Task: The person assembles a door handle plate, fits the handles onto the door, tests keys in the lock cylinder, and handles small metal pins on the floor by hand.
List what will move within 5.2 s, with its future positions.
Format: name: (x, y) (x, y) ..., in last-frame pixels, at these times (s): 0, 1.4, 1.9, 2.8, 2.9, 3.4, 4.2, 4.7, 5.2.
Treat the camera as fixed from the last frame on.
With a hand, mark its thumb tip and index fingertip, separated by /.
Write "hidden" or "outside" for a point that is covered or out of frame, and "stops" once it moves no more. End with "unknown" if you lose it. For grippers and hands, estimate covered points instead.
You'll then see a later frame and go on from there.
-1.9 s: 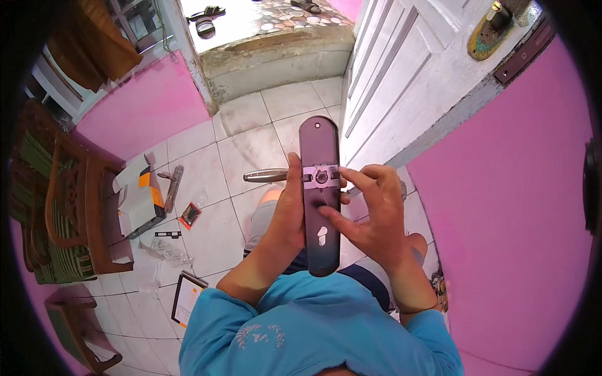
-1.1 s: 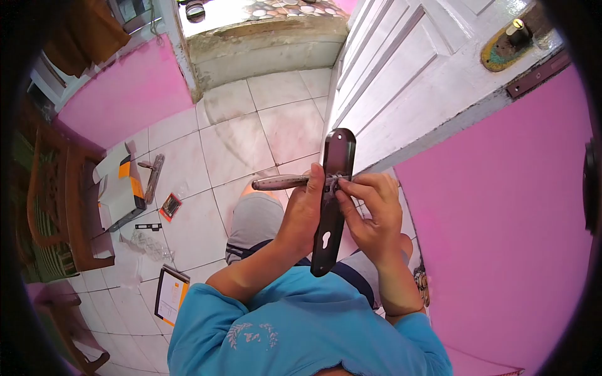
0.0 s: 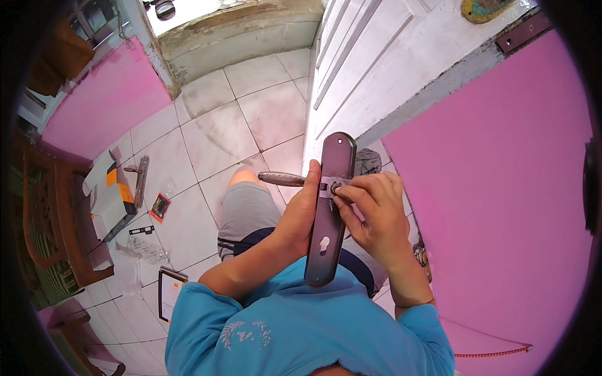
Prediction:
metal door handle plate with lever: (331, 206) (326, 176) (323, 193) (333, 207) (342, 214) (390, 227) (423, 218) (454, 249) (443, 215)
left hand: (309, 162)/(344, 178) (321, 196)/(311, 157) (305, 192)/(316, 178) (313, 209)/(315, 201) (322, 213)/(325, 206) (380, 218)/(383, 207) (420, 199)/(428, 191) (426, 195)/(426, 189) (429, 197)/(424, 190)
right hand: (341, 202)/(344, 190) (355, 176)/(340, 174) (342, 177)/(337, 172) (354, 184)/(349, 188) (366, 188)/(360, 193) (418, 198)/(403, 203) (445, 199)/(435, 204) (479, 234)/(470, 228) (468, 204)/(458, 201)

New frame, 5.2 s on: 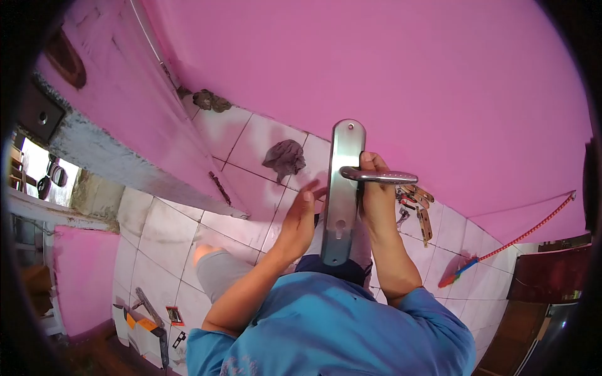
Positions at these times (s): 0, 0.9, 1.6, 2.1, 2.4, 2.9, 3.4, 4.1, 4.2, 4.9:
metal door handle plate with lever: (342, 191) (318, 175) (284, 138) (333, 147) (333, 173) (304, 197) (297, 233) (314, 206) (317, 197) (321, 182)
screwdriver with red and black grip: hidden hidden hidden hidden hidden hidden (348, 204) (369, 193) (387, 198) (397, 213)
left hand: (304, 193)/(308, 177) (303, 191)/(330, 198) (290, 163)/(289, 159) (336, 187)/(296, 156) (345, 204)/(318, 173) (301, 196)/(313, 192) (281, 222)/(305, 240) (293, 191)/(327, 197) (297, 183)/(329, 191) (304, 175)/(331, 181)
right hand: (366, 155)/(354, 158) (326, 173)/(330, 162) (342, 190)/(332, 192) (339, 169)/(360, 127) (345, 167)/(353, 137) (367, 157)/(365, 141) (361, 229)/(365, 226) (372, 206)/(374, 200) (393, 216)/(396, 201) (413, 237)/(414, 217)

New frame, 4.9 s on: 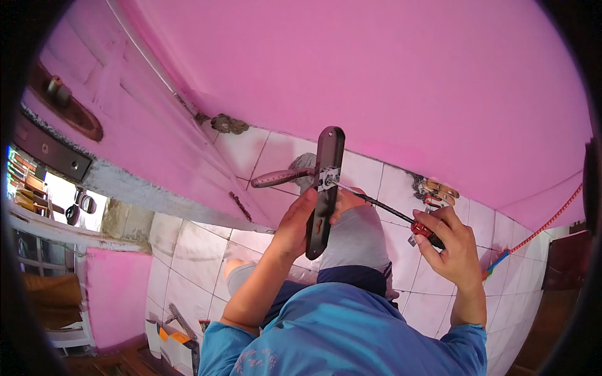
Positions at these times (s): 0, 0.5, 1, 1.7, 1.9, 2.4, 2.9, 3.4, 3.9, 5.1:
metal door handle plate with lever: (325, 192) (328, 192) (329, 187) (337, 199) (338, 199) (336, 189) (327, 187) (335, 184) (344, 181) (355, 202)
screwdriver with red and black grip: (399, 215) (405, 219) (436, 204) hidden hidden hidden hidden hidden hidden hidden
left hand: (306, 188)/(335, 190) (318, 194)/(336, 186) (310, 183)/(341, 184) (312, 186)/(353, 191) (314, 190)/(354, 197) (319, 193)/(344, 187) (320, 204)/(331, 187) (330, 210)/(328, 178) (340, 209)/(333, 174) (337, 187)/(372, 202)
right hand: (421, 237)/(419, 217) (424, 239)/(421, 214) (452, 238)/(446, 213) (373, 240)/(374, 238) (376, 232)/(378, 232) (353, 194)/(360, 177) (337, 193)/(335, 188) (338, 190)/(337, 192) (345, 189)/(344, 188) (376, 195)/(378, 181)

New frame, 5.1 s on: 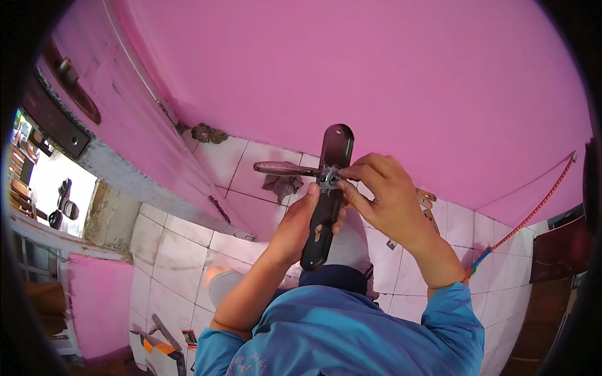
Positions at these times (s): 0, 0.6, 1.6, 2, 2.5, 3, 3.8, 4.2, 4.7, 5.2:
metal door handle plate with lever: (327, 194) (326, 197) (317, 193) (320, 191) (314, 176) (291, 177) (256, 173) (256, 173) (277, 164) (286, 163)
left hand: (309, 180)/(344, 195) (317, 190)/(337, 200) (298, 176)/(336, 197) (301, 174)/(338, 195) (295, 163)/(326, 188) (262, 154)/(314, 176) (231, 155)/(285, 171) (230, 152)/(283, 174) (252, 141)/(300, 165) (258, 134)/(314, 162)
right hand: (347, 186)/(347, 173) (344, 197)/(345, 182) (341, 188)/(342, 177) (338, 188)/(337, 174) (331, 173)/(334, 161) (315, 169)/(319, 153) (275, 166)/(273, 153) (280, 164)/(276, 152) (298, 152)/(297, 138) (318, 163)/(315, 142)

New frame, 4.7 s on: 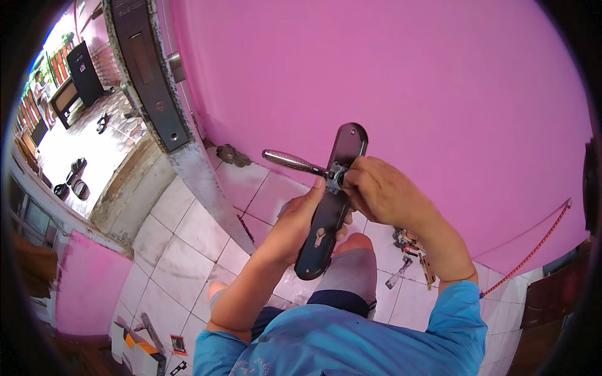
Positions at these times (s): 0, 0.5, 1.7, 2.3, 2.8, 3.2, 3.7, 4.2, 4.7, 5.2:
metal door handle plate with lever: (332, 198) (339, 199) (347, 194) (352, 192) (352, 193) (337, 189) (338, 190) (344, 190) (363, 195) (366, 192)
left hand: (318, 178)/(346, 201) (324, 174)/(358, 201) (323, 172)/(366, 198) (340, 191)/(356, 197) (331, 189)/(358, 203) (309, 181)/(358, 197) (309, 179)/(357, 197) (323, 187)/(356, 201) (340, 195)/(370, 209) (344, 193)/(370, 203)
right hand: (348, 192)/(351, 182) (361, 202)/(363, 187) (382, 185)/(386, 176) (362, 193)/(370, 184) (361, 189)/(371, 179) (403, 169)/(414, 167) (363, 191)/(370, 167) (360, 183)/(367, 180) (379, 192)/(381, 190) (408, 185)/(403, 187)

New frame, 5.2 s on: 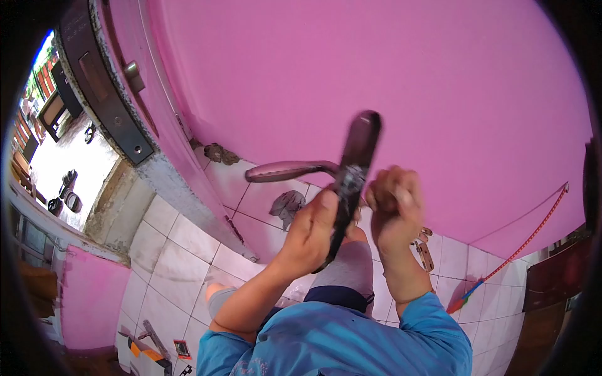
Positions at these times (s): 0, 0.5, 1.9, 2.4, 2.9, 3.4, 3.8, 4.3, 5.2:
metal door handle plate with lever: (349, 189) (310, 183) (321, 189) (324, 194) (328, 194) (311, 186) (324, 190) (323, 185) (352, 201)
left hand: (323, 192)/(355, 200) (279, 170)/(332, 191) (290, 181)/(329, 189) (299, 186)/(335, 195) (302, 183)/(340, 210) (286, 169)/(334, 187) (294, 177)/(339, 189) (295, 184)/(333, 194) (304, 196)/(371, 219)
right hand: (395, 179)/(390, 180) (367, 189)/(367, 165) (321, 206)/(318, 184) (340, 227)/(323, 191) (336, 208)/(334, 193) (347, 269)/(357, 263) (329, 204)/(335, 193) (318, 194)/(326, 190) (389, 158)/(331, 165)

